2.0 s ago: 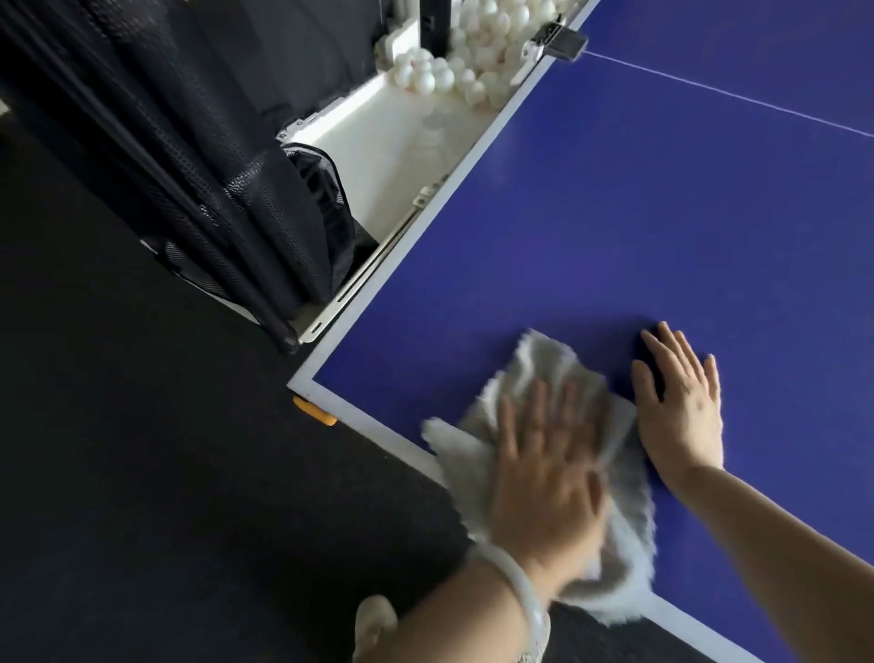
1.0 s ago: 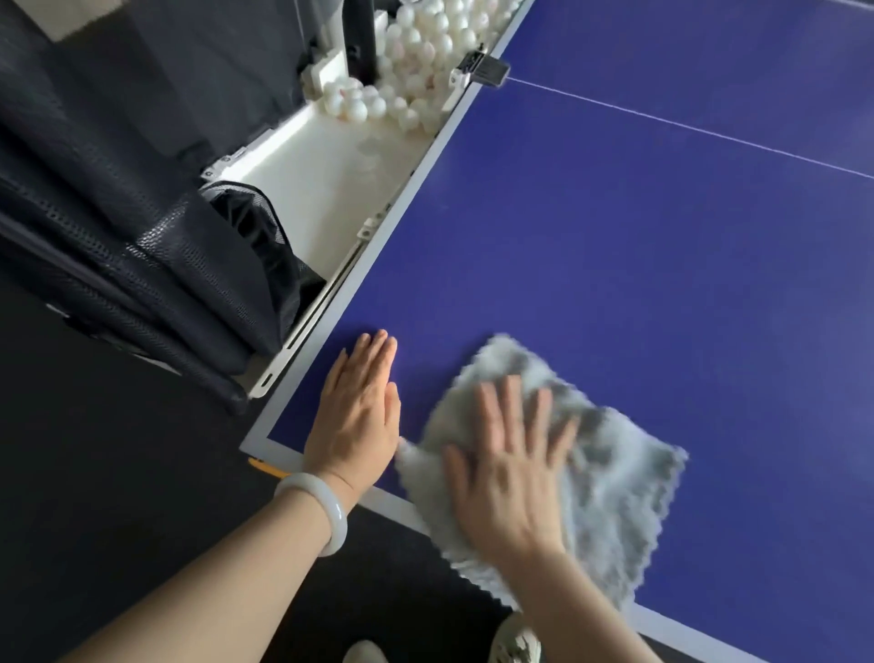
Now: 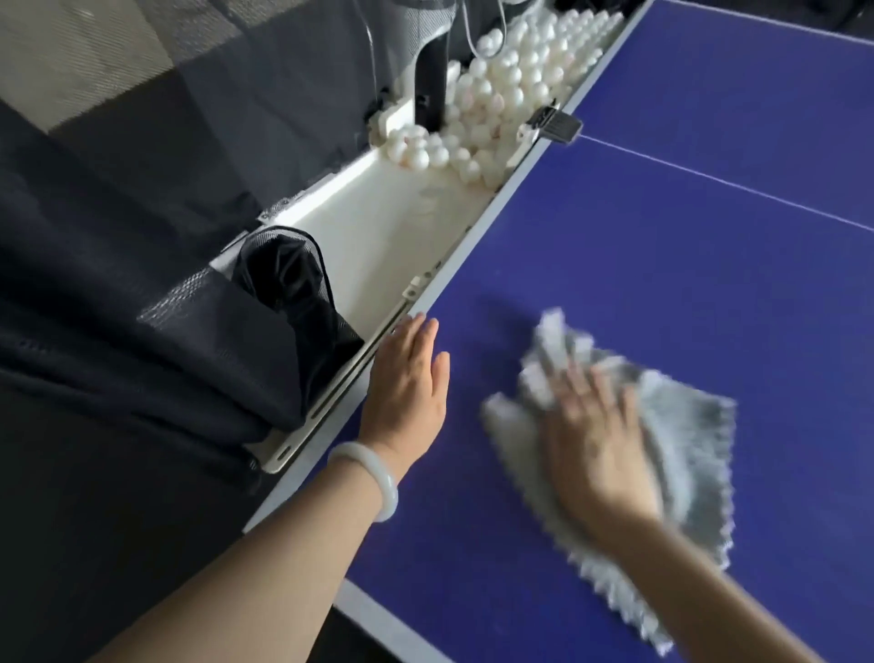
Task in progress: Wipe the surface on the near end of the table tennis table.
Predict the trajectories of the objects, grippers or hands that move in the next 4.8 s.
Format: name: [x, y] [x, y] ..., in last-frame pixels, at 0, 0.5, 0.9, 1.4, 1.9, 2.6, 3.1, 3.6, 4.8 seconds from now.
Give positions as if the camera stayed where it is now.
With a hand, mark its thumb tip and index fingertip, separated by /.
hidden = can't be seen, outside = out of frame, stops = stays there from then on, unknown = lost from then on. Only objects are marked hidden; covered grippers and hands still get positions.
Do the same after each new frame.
gray cleaning cloth: [617, 465] [553, 310] [608, 275] [600, 276] [641, 298] [638, 259] [625, 199] [657, 211] [702, 292]
left hand: [437, 354]/[428, 324] [434, 346]/[420, 315] [430, 350]/[419, 314] [427, 359]/[417, 317] [434, 371]/[425, 328] [538, 240]/[516, 228] [528, 254]/[516, 233] [528, 260]/[515, 235] [524, 264]/[512, 236]
right hand: [558, 416]/[553, 363] [492, 277]/[503, 235] [561, 240]/[574, 208] [551, 241]/[561, 213] [592, 265]/[597, 234] [584, 240]/[581, 207] [578, 169]/[588, 147] [623, 182]/[646, 172] [680, 266]/[683, 242]

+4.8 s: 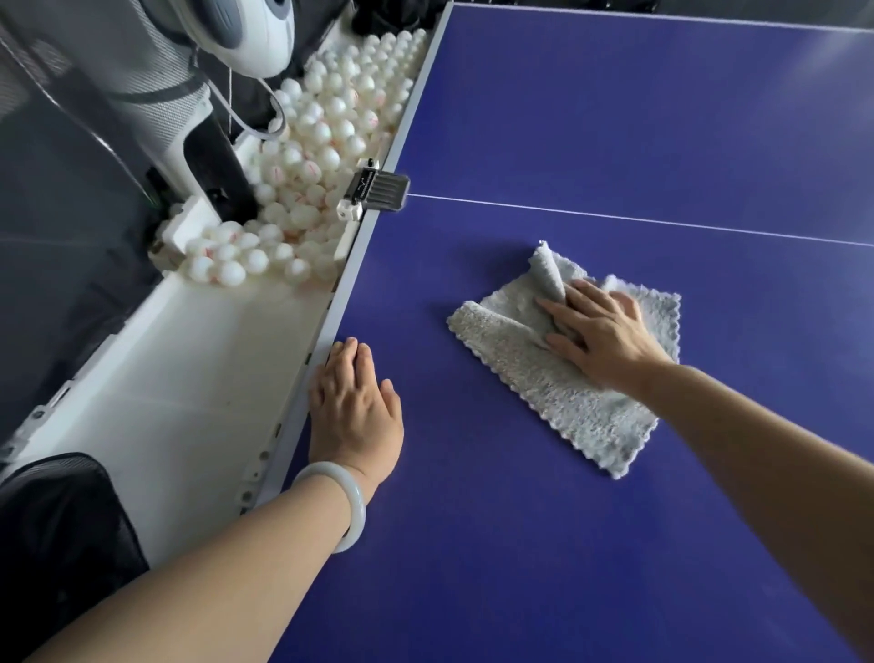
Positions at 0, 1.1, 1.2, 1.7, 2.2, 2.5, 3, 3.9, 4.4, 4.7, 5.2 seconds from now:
gray cleaning cloth: [580, 353] [717, 447] [721, 445] outside [828, 428] outside outside outside outside [744, 570] outside
left hand: [382, 386]/[360, 351] [382, 389]/[363, 356] [377, 401]/[374, 365] [658, 420]/[643, 371] [645, 424]/[635, 383] [644, 424]/[634, 382] [651, 421]/[635, 378] [659, 425]/[639, 384] [646, 423]/[635, 381] [648, 428]/[633, 377] [696, 508]/[704, 475]
right hand: [550, 332]/[546, 297] [673, 417]/[695, 377] [670, 407]/[688, 368] [870, 440]/outside [800, 405]/[784, 360] [848, 411]/[853, 390] [873, 334]/outside [873, 347]/outside outside [687, 550]/[672, 495] outside

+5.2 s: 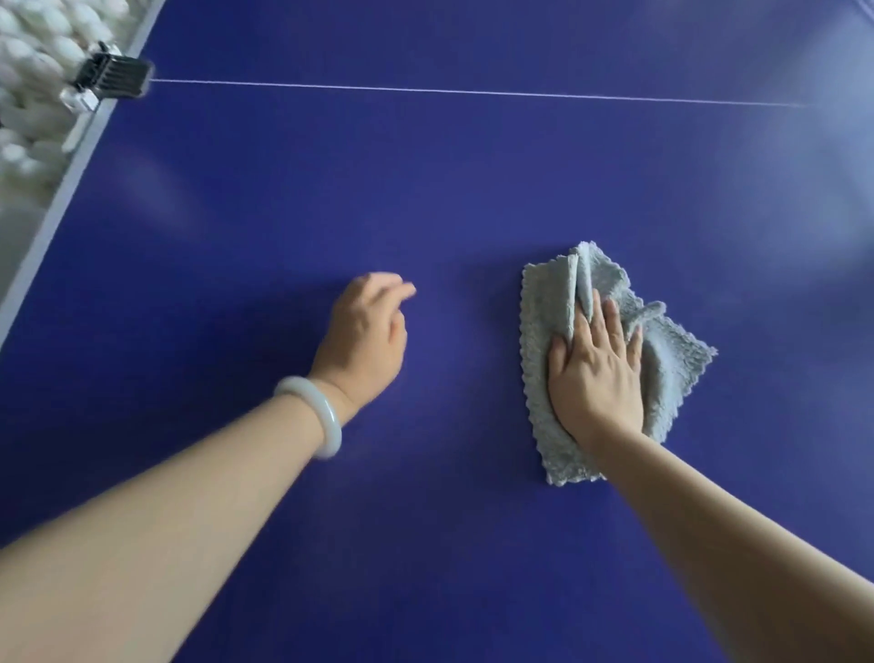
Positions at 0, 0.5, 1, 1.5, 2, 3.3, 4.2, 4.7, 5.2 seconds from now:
gray cleaning cloth: [605, 362] [473, 500] [526, 479] [685, 518] [759, 534] [809, 441] [844, 375] [812, 301] [716, 283]
left hand: [389, 317]/[401, 293] [392, 392]/[397, 343] [387, 385]/[397, 341] [384, 385]/[396, 342] [387, 382]/[398, 339] [624, 375]/[619, 329] [616, 367]/[615, 327] [624, 370]/[614, 331] [624, 366]/[629, 328]
right hand: [562, 339]/[583, 304] [422, 500]/[424, 442] [482, 462]/[507, 412] [636, 482]/[673, 456] [714, 503]/[733, 461] [775, 416]/[776, 374] [809, 351]/[823, 334] [787, 281]/[797, 260] [691, 268]/[684, 219]

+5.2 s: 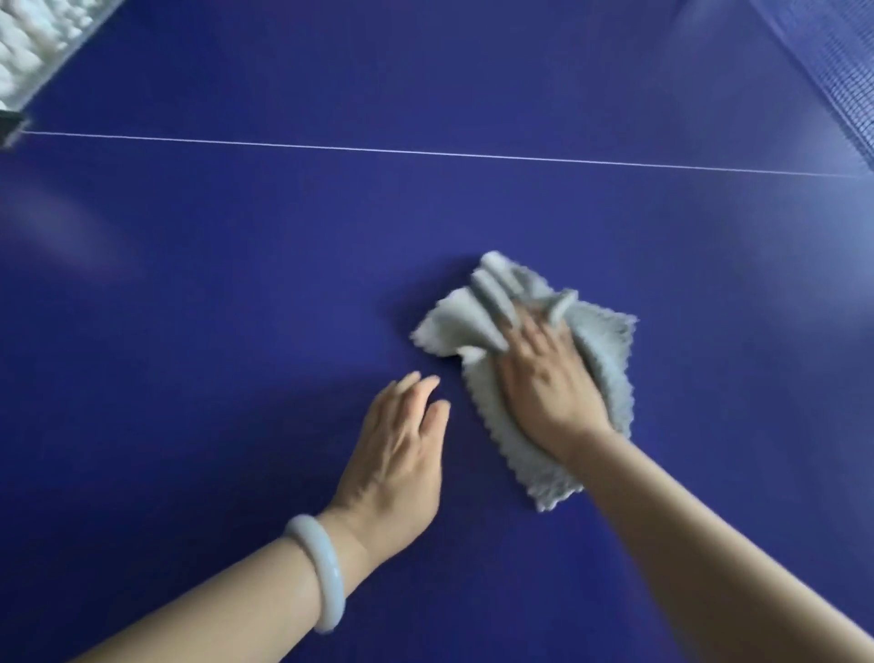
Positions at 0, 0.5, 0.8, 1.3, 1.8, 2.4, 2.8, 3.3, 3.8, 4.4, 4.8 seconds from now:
gray cleaning cloth: [535, 369] [637, 424] [584, 281] [580, 315] [750, 373] [740, 372] [632, 238] [684, 265] [710, 294] [857, 401] [848, 380]
left hand: [413, 461]/[429, 416] [505, 340]/[494, 301] [503, 343]/[495, 305] [501, 344]/[491, 307] [506, 344]/[492, 308] [603, 300]/[583, 264] [598, 310]/[578, 283] [593, 317]/[578, 281] [598, 307]/[581, 279] [578, 326]/[575, 300] [731, 334]/[691, 306]
right hand: [509, 351]/[503, 295] [578, 391]/[591, 359] [554, 266]/[551, 217] [543, 296]/[555, 263] [715, 340]/[741, 318] [705, 337]/[713, 304] [608, 224]/[572, 205] [669, 250]/[662, 213] [689, 275]/[687, 231] [826, 362]/[834, 325] [795, 347]/[782, 313]

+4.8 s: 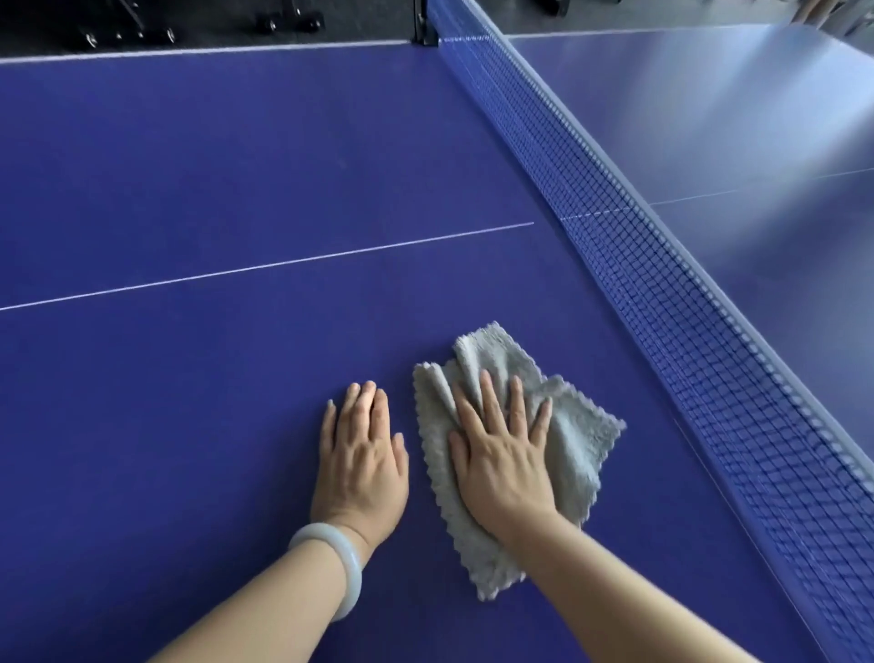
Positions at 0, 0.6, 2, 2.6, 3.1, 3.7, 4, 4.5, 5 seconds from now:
gray cleaning cloth: [511, 448] [558, 280] [465, 647] outside outside outside outside outside outside
left hand: [393, 435]/[374, 403] [394, 436]/[375, 403] [347, 494]/[359, 448] outside/[347, 597] outside/[342, 600] outside/[343, 600] outside/[343, 597] outside outside
right hand: [456, 430]/[457, 387] [521, 263]/[537, 246] [397, 632]/[411, 555] [587, 652]/[596, 583] outside outside outside outside outside

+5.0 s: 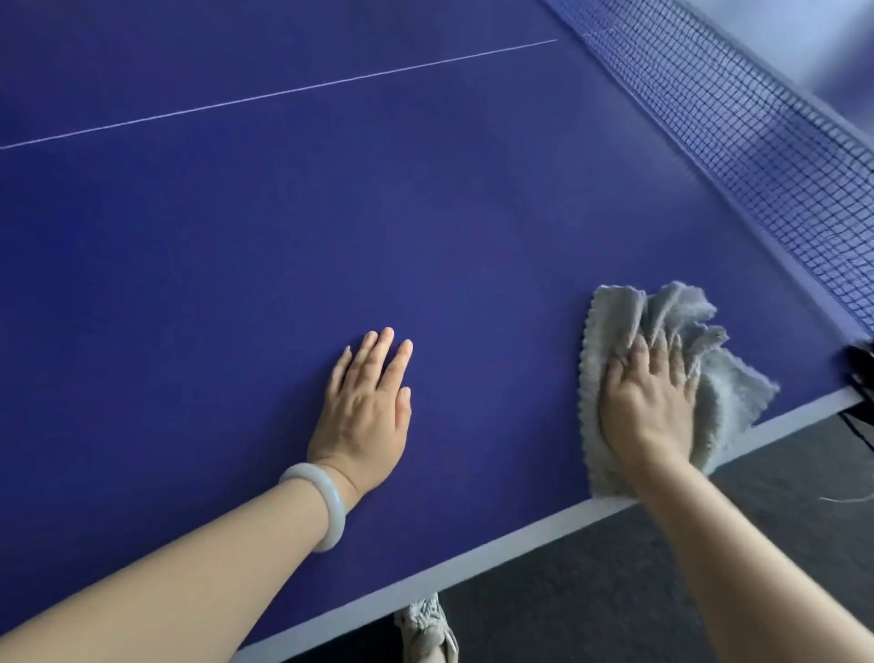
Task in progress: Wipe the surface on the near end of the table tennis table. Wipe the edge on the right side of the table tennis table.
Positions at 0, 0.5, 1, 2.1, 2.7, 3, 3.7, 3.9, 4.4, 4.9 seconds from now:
gray cleaning cloth: [665, 390] [608, 407] [423, 461] outside outside hidden outside outside hidden outside
left hand: [400, 385]/[401, 343] [396, 379]/[400, 334] [274, 435]/[275, 390] outside outside unknown
right hand: [624, 358]/[650, 334] [566, 382]/[585, 348] [381, 441]/[391, 391] outside outside unknown

